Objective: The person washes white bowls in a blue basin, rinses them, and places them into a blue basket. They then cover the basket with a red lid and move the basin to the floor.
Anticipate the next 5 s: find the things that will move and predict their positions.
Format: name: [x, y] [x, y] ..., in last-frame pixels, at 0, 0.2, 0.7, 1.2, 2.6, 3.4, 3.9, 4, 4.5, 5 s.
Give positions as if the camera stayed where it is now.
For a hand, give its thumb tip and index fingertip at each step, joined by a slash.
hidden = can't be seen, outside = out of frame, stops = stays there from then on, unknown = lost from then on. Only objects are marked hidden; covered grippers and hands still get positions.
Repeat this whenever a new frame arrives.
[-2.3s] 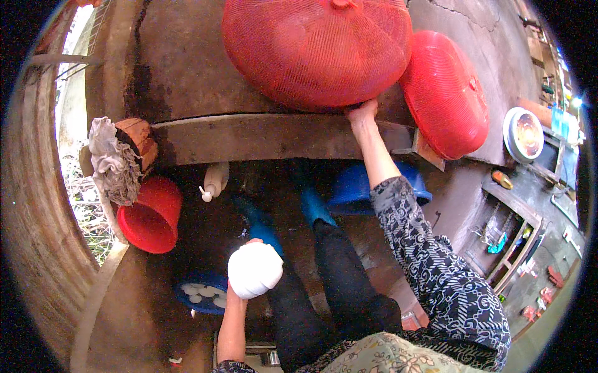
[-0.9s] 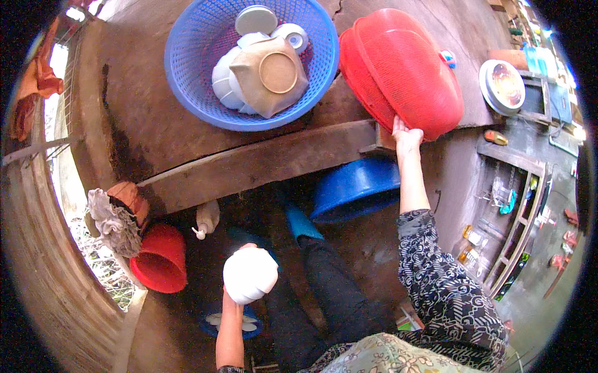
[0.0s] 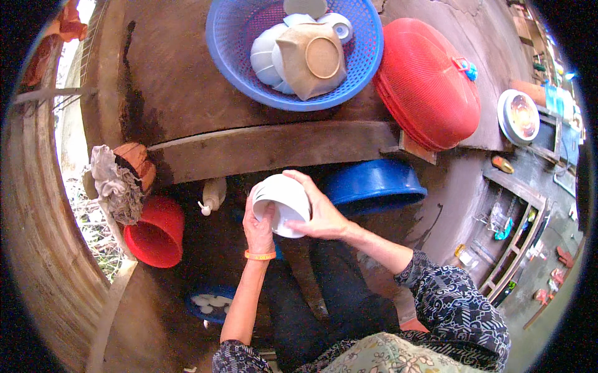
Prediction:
stack of white bowls: [281, 205] [292, 193] [290, 27] [254, 5] [241, 19] [241, 19] [241, 19] [241, 19] hidden hidden
tan squarish dish: [312, 61] [312, 61] [312, 61] [312, 61] [325, 58] [299, 58] [309, 62] [312, 59] [304, 28] [287, 51]
left hand: [275, 204]/[263, 187] [284, 205]/[263, 179] [285, 237]/[271, 216] [294, 244]/[289, 226] [298, 242]/[298, 227] [298, 243]/[298, 228] [305, 246]/[305, 231] [300, 250]/[301, 236] [292, 280]/[292, 264] [284, 308]/[285, 294]
right hand: [290, 225]/[289, 173] [305, 195]/[297, 158] [312, 30]/outside outside [306, 14]/[325, 27] [305, 40]/[310, 22] [329, 35]/[346, 46] [338, 23]/[345, 38] [338, 19]/[344, 21] [289, 78]/[307, 52]

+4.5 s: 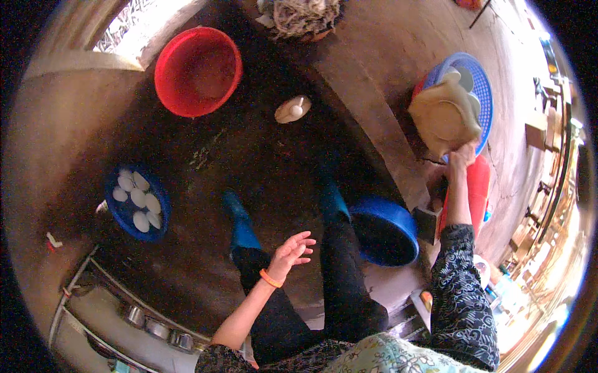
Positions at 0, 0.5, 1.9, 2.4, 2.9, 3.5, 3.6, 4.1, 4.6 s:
tan squarish dish: [446, 117] [428, 128] hidden [355, 200] stops
blue basin with water: [136, 202] [136, 202] [121, 243] [134, 247] [161, 244] [169, 236] stops
small white bowl: hidden hidden [127, 246] [127, 246] [127, 246] [199, 234] [199, 233] [197, 273] [205, 280]
left hand: [304, 246]/[308, 234] [250, 270]/[260, 257] [216, 304]/[214, 301] [230, 292]/[226, 282] [212, 281]/[211, 276] [198, 284]/[203, 279] [199, 285]/[203, 280] [179, 285]/[180, 273] [188, 281]/[189, 271]
right hand: [469, 136]/[466, 138] [444, 133]/[454, 133] [137, 239]/[139, 238] [158, 239]/[161, 240] [204, 241]/[208, 240] [197, 234]/[203, 226] [197, 236]/[201, 228] [183, 279]/[184, 259] [174, 299]/[171, 272]

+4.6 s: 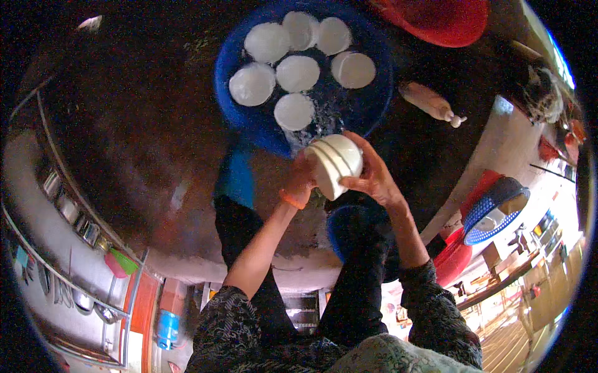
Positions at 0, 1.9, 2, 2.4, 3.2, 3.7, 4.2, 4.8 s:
small white bowl: [324, 173] [457, 195] [459, 195] [447, 176] [508, 224] [523, 212] hidden hidden
nested white bowls: [344, 156] [502, 234] [502, 234] [506, 199] [515, 207] hidden hidden hidden
small white bowl: [294, 111] [294, 111] [294, 111] [294, 111] [294, 111] [294, 111] [294, 111] [305, 104]
left hand: [323, 162]/[320, 147] [491, 206]/[489, 197] [491, 204]/[489, 196] [485, 192]/[483, 185] [490, 214]/[485, 198] [439, 181]/[426, 166] [318, 136]/[313, 133] [297, 108]/[286, 102]
right hand: [340, 187]/[348, 136] [498, 239]/[501, 214] [499, 238]/[501, 214] [494, 195]/[505, 193] [505, 224]/[506, 215] [508, 197]/[514, 198] [412, 138]/[415, 123] [364, 77]/[364, 61]

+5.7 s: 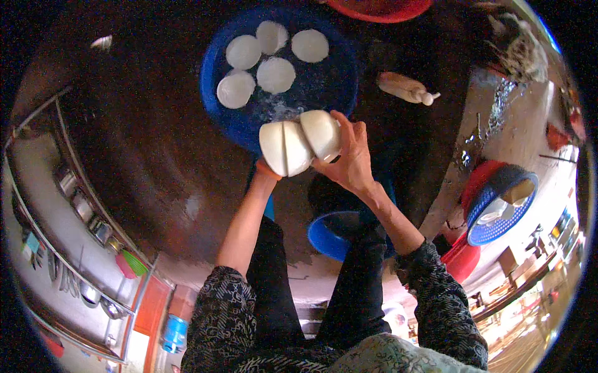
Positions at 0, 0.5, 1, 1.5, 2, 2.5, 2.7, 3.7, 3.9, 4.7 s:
large white bowl: [490, 214] [490, 214] [490, 214] [490, 214] [490, 214] [490, 214] [490, 214] [490, 214] [490, 214] [483, 202]
small white bowl: [274, 148] [355, 147] [446, 164] [499, 197] [500, 203] [496, 205] [504, 217] [515, 240] [513, 250] [505, 262]
small white bowl: [296, 147] [330, 151] [390, 157] [451, 186] [452, 190] [452, 199] [480, 220] [496, 217] stops
white floral bowl: hidden [350, 156] [405, 173] [471, 204] [500, 209] [501, 198] stops
small cream-white bowl: [320, 134] [430, 177] [519, 185] stops
left hand: [279, 145]/[293, 125] [336, 126]/[345, 122] [406, 164]/[408, 151] [461, 172]/[459, 171] [460, 181]/[458, 181] [465, 174]/[461, 168] [474, 184]/[467, 177] [472, 204]/[466, 201] [479, 222]/[472, 212] [476, 204]/[472, 201]
right hand: [320, 159]/[336, 116] [421, 206]/[463, 176] [513, 189]/[533, 199] [468, 222]/[485, 190] [491, 205]/[509, 209] [481, 213]/[487, 193] [479, 231]/[479, 201] [484, 236]/[472, 208] [477, 251]/[464, 224] [469, 271]/[464, 246]

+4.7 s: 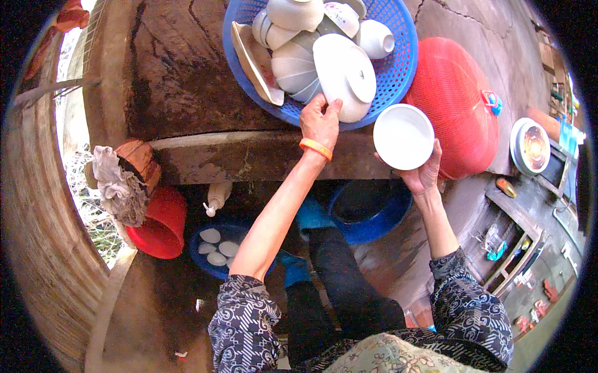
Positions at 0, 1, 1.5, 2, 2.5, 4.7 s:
large white bowl: [344, 76] [279, 4] [262, 8] hidden hidden hidden
small white bowl: [404, 136] [391, 144] [380, 94] [359, 63] hidden hidden
small white bowl: [229, 248] [229, 248] [229, 248] [229, 248] [229, 248] [294, 240]
small white bowl: [210, 235] [210, 235] [210, 235] [210, 235] [210, 235] [232, 289]
left hand: [339, 102]/[336, 105] [264, 8]/[266, 1] [258, 11]/[271, 8] [283, 191]/[300, 184] [287, 239]/[292, 226] [277, 252]/[272, 241]
right hand: [441, 138]/[409, 118] [426, 145]/[393, 128] [376, 99]/[389, 78] [357, 67]/[372, 47] [237, 221]/[227, 215] [261, 280]/[241, 262]

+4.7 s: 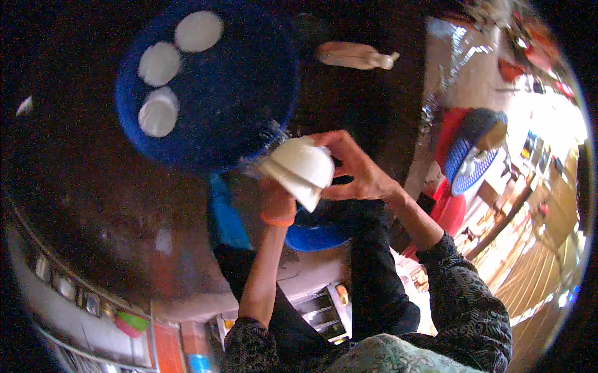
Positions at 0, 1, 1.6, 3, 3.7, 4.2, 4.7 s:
small white bowl: [290, 183] [315, 174] [345, 177] hidden hidden hidden hidden
small white bowl: [305, 160] [469, 165] [491, 159] hidden hidden hidden hidden
small white bowl: [159, 113] [159, 113] [159, 113] [159, 113] [186, 98] [241, 169] [271, 186]
small white bowl: hidden hidden hidden hidden hidden [216, 149] [255, 168]
small white bowl: hidden hidden hidden hidden hidden [256, 133] [288, 163]
left hand: [298, 177]/[287, 158] [344, 165]/[344, 146] [375, 166]/[366, 143] [289, 167]/[281, 158] [275, 172]/[271, 161] [259, 167]/[236, 155] [282, 166]/[268, 142]
right hand: [323, 197]/[318, 142] [459, 161]/[474, 171] [396, 197]/[377, 145] [267, 80]/[272, 55] [216, 85]/[212, 74] [287, 151]/[286, 118] [305, 194]/[297, 117]

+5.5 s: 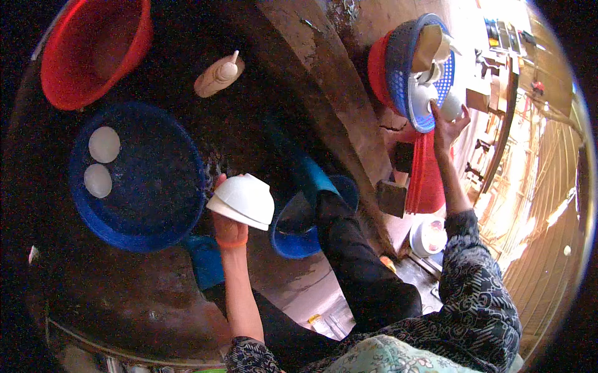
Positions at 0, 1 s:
small white bowl: [237, 211] [256, 207]
small white bowl: [451, 104] [430, 102]
small white bowl: [247, 194] [289, 185]
left hand: [233, 199]/[226, 178] [250, 200]/[244, 171]
right hand: [432, 102]/[462, 105] [302, 206]/[287, 157]

